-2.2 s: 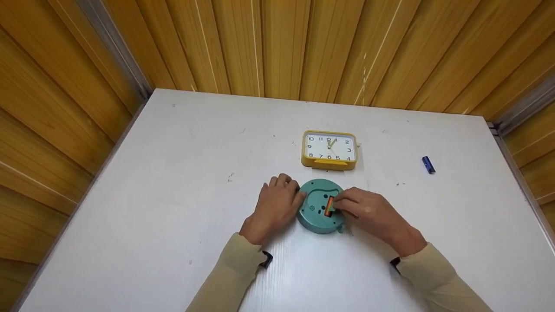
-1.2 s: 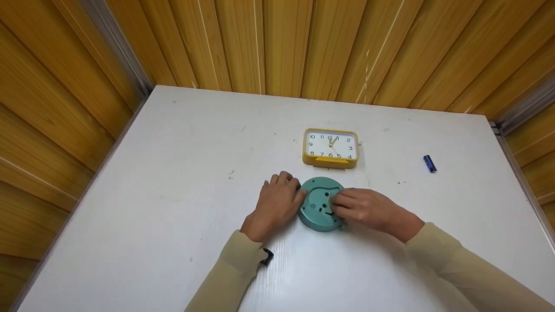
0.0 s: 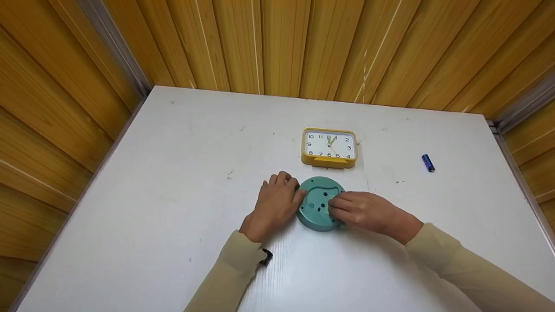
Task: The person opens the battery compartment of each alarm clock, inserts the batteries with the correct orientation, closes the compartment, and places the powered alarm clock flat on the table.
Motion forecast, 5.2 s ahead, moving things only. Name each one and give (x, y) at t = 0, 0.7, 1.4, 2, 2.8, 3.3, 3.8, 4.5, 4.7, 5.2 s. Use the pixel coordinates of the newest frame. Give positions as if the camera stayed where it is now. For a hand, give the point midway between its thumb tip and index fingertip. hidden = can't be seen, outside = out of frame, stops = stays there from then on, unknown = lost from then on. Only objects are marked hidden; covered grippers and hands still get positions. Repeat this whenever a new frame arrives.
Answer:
round teal alarm clock: (321, 204) (321, 203) (321, 204) (321, 204) (321, 203) (321, 204) (322, 206) (324, 203) (327, 203) (336, 200)
teal battery cover: (331, 205) (331, 206) (331, 206) (331, 206) (334, 206) (334, 206) (334, 206) (334, 206) (340, 202) (350, 198)
left hand: (305, 191) (305, 191) (305, 191) (305, 191) (305, 191) (305, 191) (306, 197) (310, 208) (314, 205) (325, 201)
right hand: (339, 216) (342, 213) (340, 212) (340, 212) (350, 199) (357, 200) (353, 202) (355, 200) (358, 199) (366, 198)

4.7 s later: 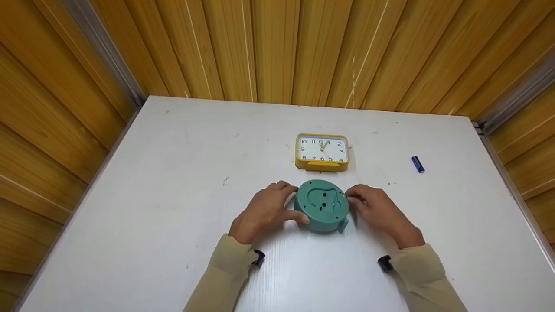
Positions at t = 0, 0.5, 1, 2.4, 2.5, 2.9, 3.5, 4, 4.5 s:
round teal alarm clock: (322, 205) (330, 203) (330, 203) (324, 191) (324, 191) (323, 192) (322, 197) (322, 203) (318, 207)
left hand: (308, 208) (319, 204) (314, 202) (307, 189) (307, 189) (308, 188) (308, 200) (307, 205) (305, 206)
right hand: (351, 201) (359, 200) (358, 198) (351, 198) (353, 196) (355, 194) (353, 189) (354, 198) (352, 207)

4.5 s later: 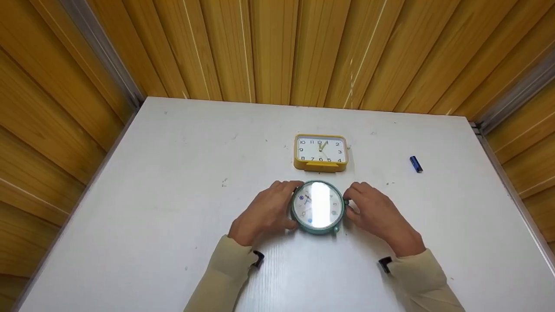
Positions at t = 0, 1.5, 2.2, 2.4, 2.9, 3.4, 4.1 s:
round teal alarm clock: (317, 207) (301, 196) (299, 196) (298, 196) (280, 192) (260, 180) (248, 169)
left hand: (304, 207) (285, 214) (291, 220) (290, 219) (267, 213) (249, 202) (239, 190)
right hand: (351, 207) (327, 220) (324, 219) (323, 219) (302, 214) (282, 199) (269, 187)

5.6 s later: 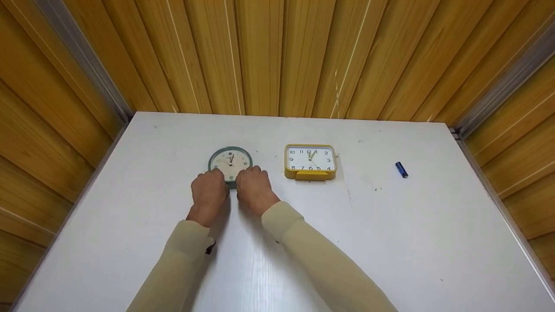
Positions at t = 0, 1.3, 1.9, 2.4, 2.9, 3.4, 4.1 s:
left hand: (224, 186) (222, 182) (220, 180) (217, 176) (218, 178) (219, 182) (267, 173)
right hand: (248, 186) (245, 181) (244, 177) (243, 175) (242, 177) (248, 178) (313, 172)

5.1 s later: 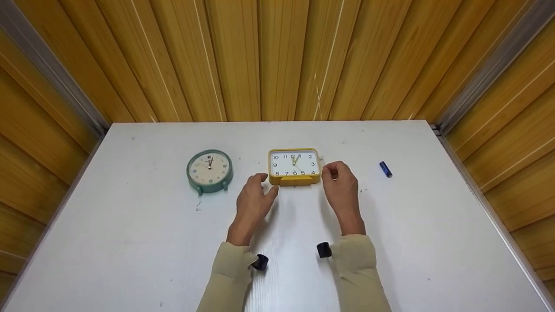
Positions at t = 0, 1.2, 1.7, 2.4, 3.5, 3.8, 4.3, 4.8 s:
rectangular yellow alarm clock: (294, 166) (293, 169) (294, 175) (291, 185) (290, 199) (290, 204) (290, 210) (291, 209)
left hand: (276, 183) (273, 182) (273, 189) (273, 198) (270, 211) (270, 215) (271, 218) (266, 211)
right hand: (330, 171) (323, 177) (324, 184) (322, 195) (321, 208) (320, 214) stops

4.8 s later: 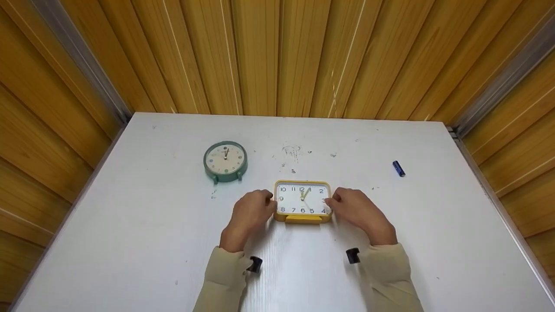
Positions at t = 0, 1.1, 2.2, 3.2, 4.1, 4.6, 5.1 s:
rectangular yellow alarm clock: (304, 201) (303, 201) (299, 190) (302, 188) (309, 188) (315, 188) (316, 186)
left hand: (279, 203) (281, 203) (282, 187) (289, 182) (302, 183) (314, 189) (316, 191)
right hand: (334, 208) (338, 206) (330, 200) (316, 195) (322, 189) (333, 189) (330, 185)

